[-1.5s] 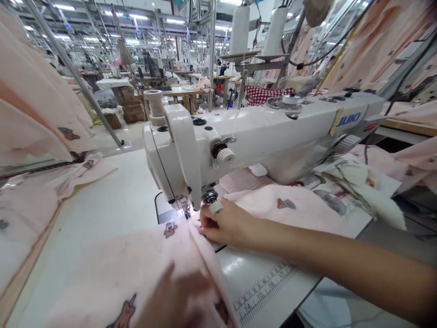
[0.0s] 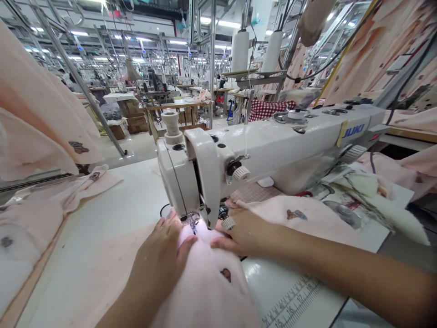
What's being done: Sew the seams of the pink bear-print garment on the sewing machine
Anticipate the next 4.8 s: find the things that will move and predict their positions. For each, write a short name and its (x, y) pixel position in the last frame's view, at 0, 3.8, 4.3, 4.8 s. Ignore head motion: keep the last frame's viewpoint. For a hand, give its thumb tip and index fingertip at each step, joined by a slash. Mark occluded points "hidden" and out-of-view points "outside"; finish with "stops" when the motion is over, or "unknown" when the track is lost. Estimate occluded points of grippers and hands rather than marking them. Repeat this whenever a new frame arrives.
pink bear-print garment: (195, 282) outside outside hidden
small pink bear-print fabric piece: (300, 219) (300, 219) (304, 215) (235, 280)
left hand: (188, 234)/(182, 228) (157, 278)/(161, 254) (167, 307)/(167, 261) unknown
right hand: (211, 246)/(216, 235) outside (263, 234)/(261, 231) (309, 265)/(282, 216)

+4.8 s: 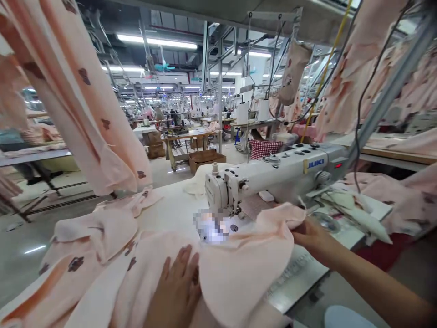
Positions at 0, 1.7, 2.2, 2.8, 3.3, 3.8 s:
pink bear-print garment: hidden (193, 273) (194, 268) (186, 264) (193, 257) (209, 250)
right hand: (281, 230)/(271, 211) (265, 319)/(256, 309) (261, 294)/(260, 293) (273, 289)/(268, 292) (276, 283)/(269, 282) (279, 283)/(277, 284)

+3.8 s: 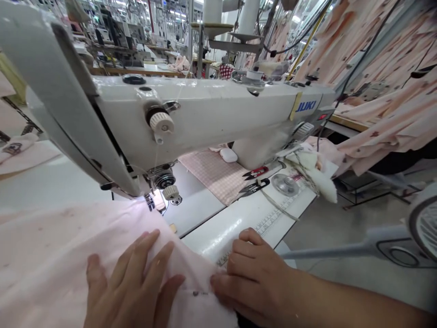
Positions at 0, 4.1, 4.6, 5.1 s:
pink bear-print garment: (102, 255) outside hidden hidden
right hand: (220, 284)/(217, 282) (194, 275)/(187, 266) (184, 244)/(178, 265) unknown

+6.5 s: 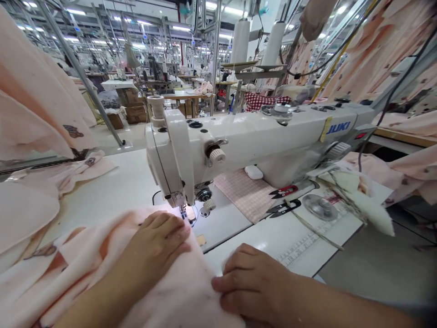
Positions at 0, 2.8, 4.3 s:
pink bear-print garment: (130, 269) (89, 300) outside
right hand: (233, 314)/(225, 313) outside outside

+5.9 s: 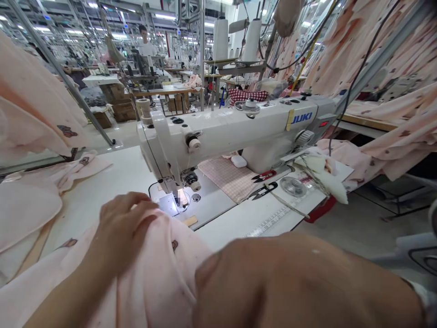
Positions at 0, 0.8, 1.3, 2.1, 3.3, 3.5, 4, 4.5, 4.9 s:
pink bear-print garment: (150, 278) (139, 276) (146, 271) (142, 263) (158, 268) (136, 259) (116, 259) (119, 244) (127, 237)
left hand: (151, 214)/(158, 210) (171, 217)/(166, 219) (168, 215)/(169, 205) (167, 217)/(172, 212) unknown
right hand: (206, 308)/(182, 315) (199, 292)/(177, 287) (206, 314)/(194, 309) (205, 270)/(193, 262) (207, 257)/(206, 254) (208, 249)/(202, 247) (196, 201)/(194, 201) (194, 196)/(195, 196) (195, 196)/(195, 197)

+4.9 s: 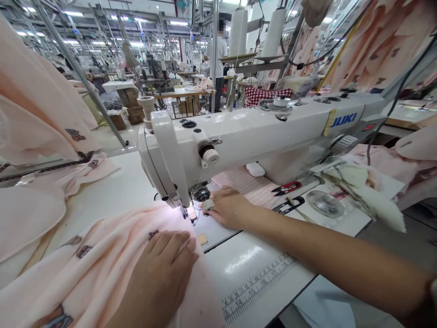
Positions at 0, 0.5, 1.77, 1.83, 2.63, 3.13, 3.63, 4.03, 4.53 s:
pink bear-print garment: (123, 264) (120, 257) (135, 247) (134, 248) (125, 241) (120, 229) (122, 227) (122, 221) (124, 219)
left hand: (192, 255)/(197, 245) (183, 253)/(192, 244) unknown
right hand: (204, 210)/(204, 209) (210, 302)/(216, 283) (200, 221)/(200, 221) (199, 227)/(197, 225) (195, 263)/(198, 259) (191, 245)/(195, 246) (189, 246)/(193, 246) (190, 231)/(189, 233) (193, 238)/(192, 240)

